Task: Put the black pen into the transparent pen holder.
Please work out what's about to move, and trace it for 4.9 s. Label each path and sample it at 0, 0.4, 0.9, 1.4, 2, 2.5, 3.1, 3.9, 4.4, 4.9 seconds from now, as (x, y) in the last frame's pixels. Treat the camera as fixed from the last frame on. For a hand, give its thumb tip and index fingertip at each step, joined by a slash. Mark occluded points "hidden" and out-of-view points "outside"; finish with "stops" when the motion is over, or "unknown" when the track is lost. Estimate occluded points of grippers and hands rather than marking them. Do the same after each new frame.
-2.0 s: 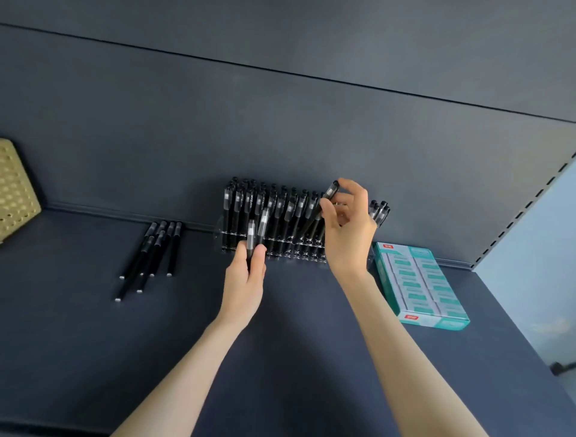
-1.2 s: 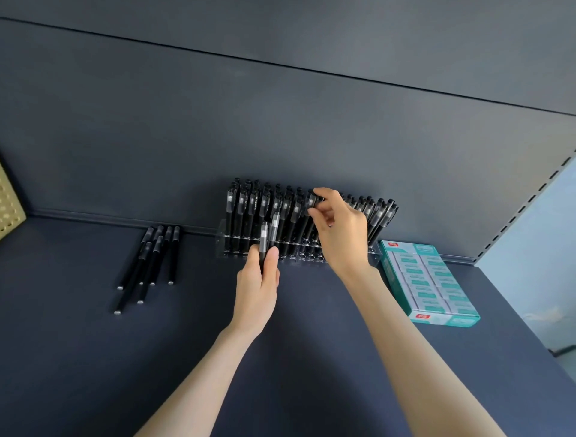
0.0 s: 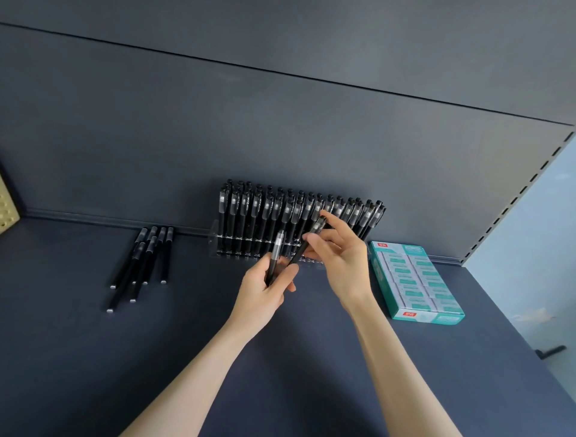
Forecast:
black pen: (307, 240) (321, 209) (303, 224) (302, 227) (303, 225) hidden hidden hidden hidden hidden
black pen: (275, 257) (252, 246) (255, 246) (256, 247) (295, 260) (322, 235) (322, 219) (315, 228) hidden hidden
left hand: (294, 264)/(289, 271) (260, 246)/(270, 261) (262, 247)/(273, 261) (266, 247)/(274, 262) (302, 268)/(309, 276) (275, 253)/(264, 245) (247, 236)/(209, 221) (247, 237)/(207, 221) (162, 261)/(156, 252) (140, 255)/(127, 240)
right hand: (310, 233)/(320, 207) (331, 197)/(341, 176) (310, 213)/(313, 192) (310, 216)/(311, 196) (299, 242)/(306, 232) (333, 211)/(347, 193) (328, 203)/(335, 187) (321, 218)/(321, 201) (256, 245)/(254, 242) (155, 250)/(174, 239)

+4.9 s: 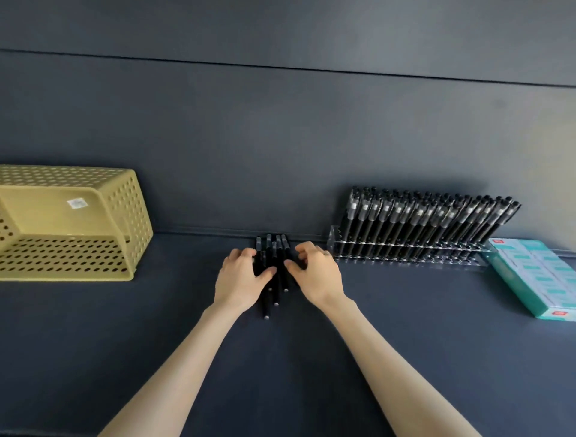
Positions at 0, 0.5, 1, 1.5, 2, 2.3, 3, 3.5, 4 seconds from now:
black pen: hidden (284, 264) (289, 258) (369, 241) (507, 259) (509, 225) (462, 228) (458, 235) hidden
black pen: hidden (257, 288) (252, 275) (331, 253) (456, 270) (446, 249) (420, 245) (421, 246) (475, 253)
black pen: hidden (256, 264) (252, 259) (326, 246) (447, 265) (438, 244) (413, 243) (413, 244) (458, 258)
left hand: (274, 263)/(253, 250) (268, 264)/(259, 260) (261, 248)/(252, 259) (350, 252)/(340, 270) (471, 276)/(458, 290) (456, 247)/(445, 258) (428, 250)/(408, 246) (430, 250)/(414, 256) (472, 264)/(472, 271)
right hand: (286, 258)/(296, 246) (281, 258)/(292, 251) (286, 256)/(290, 252) (365, 248)/(375, 227) (514, 244)/(514, 236) (509, 216)/(540, 187) (470, 214)/(472, 192) (463, 220)/(463, 203) (485, 238)/(490, 227)

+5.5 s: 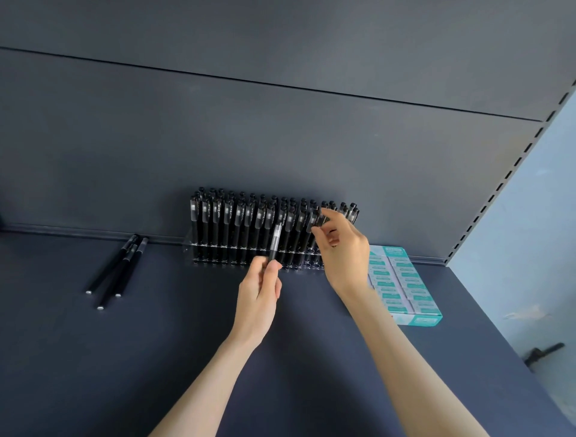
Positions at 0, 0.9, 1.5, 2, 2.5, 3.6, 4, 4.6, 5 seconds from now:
black pen: (274, 250) (321, 241) (335, 223) (322, 227) (318, 236) hidden hidden hidden hidden
black pen: (131, 267) (131, 267) (131, 267) (131, 267) (131, 267) (131, 267) (141, 267) (146, 261) (157, 262)
black pen: (117, 278) (117, 278) (117, 278) (117, 278) (117, 278) (117, 278) (113, 273) (115, 255) (136, 253)
black pen: (112, 264) (112, 264) (112, 264) (112, 264) (112, 264) (112, 264) (109, 258) (107, 252) (123, 250)
left hand: (273, 260)/(280, 273) (218, 243)/(175, 240) (222, 239)/(181, 232) (221, 240)/(180, 232) (220, 240)/(181, 232) (112, 269)/(97, 255) (113, 269)/(114, 248) (108, 253)/(99, 254) (133, 256)/(131, 276)
right hand: (316, 225)/(319, 210) (342, 219)/(341, 200) (344, 210)/(351, 187) (330, 214)/(332, 188) (325, 228)/(325, 211) (145, 266)/(148, 263) (131, 261)/(146, 250) (139, 258)/(147, 258) (161, 250)/(159, 247)

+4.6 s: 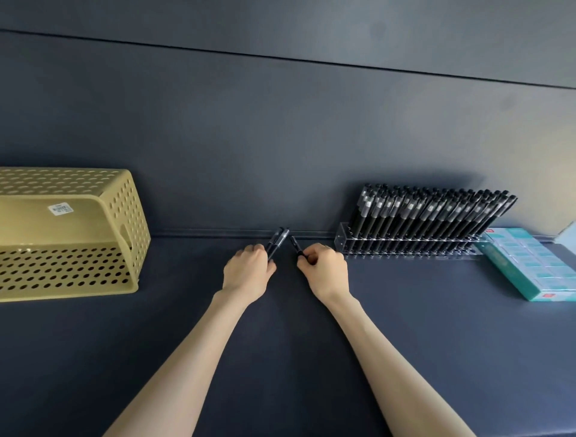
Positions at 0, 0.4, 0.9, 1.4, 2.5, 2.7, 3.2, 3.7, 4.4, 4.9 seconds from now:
black pen: (303, 257) (361, 260) (503, 276) (520, 251) (488, 227) (493, 227) hidden hidden hidden hidden
black pen: (272, 253) (334, 252) (472, 278) (467, 255) (450, 248) (453, 248) (502, 253) (504, 255) (516, 215) (504, 224)
black pen: (268, 250) (328, 250) (471, 279) (467, 257) (448, 250) (452, 251) (487, 261) (479, 261) (470, 255) (468, 255)
left hand: (271, 252)/(258, 253) (347, 256)/(333, 274) (496, 295)/(471, 309) (488, 265)/(477, 279) (458, 256)/(462, 269) (463, 257)/(464, 270) (499, 270)/(501, 278) (497, 275)/(493, 279) (476, 263)/(481, 274) (476, 264)/(476, 276)
right hand: (300, 255)/(303, 254) (364, 248)/(363, 245) (513, 257)/(517, 236) (531, 232)/(547, 216) (497, 214)/(495, 199) (502, 215)/(502, 200) (517, 237)/(516, 222) (513, 242)/(519, 225) (525, 202)/(535, 186) (513, 209)/(512, 193)

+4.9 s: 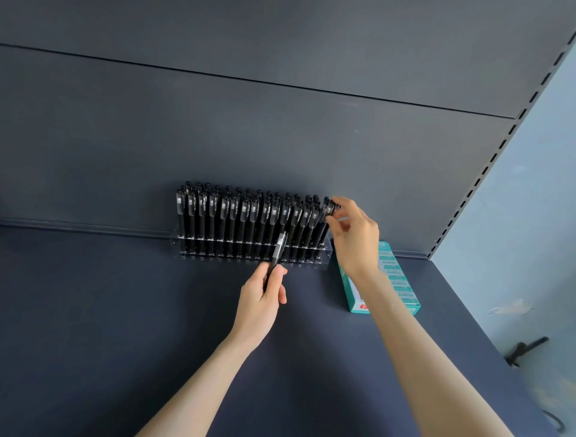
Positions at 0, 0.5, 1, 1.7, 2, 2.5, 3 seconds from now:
black pen: (275, 258) (279, 259) (315, 260) (344, 218) (338, 220) (327, 229) (329, 230)
left hand: (280, 267)/(284, 280) (283, 269)/(289, 280) (280, 273)/(285, 267) (215, 236)/(169, 229) stops
right hand: (332, 215)/(332, 199) (327, 224)/(332, 212) (332, 235)/(338, 223) (356, 200)/(362, 189) (350, 199)/(354, 189) (337, 216)/(338, 206) (340, 217)/(340, 206)

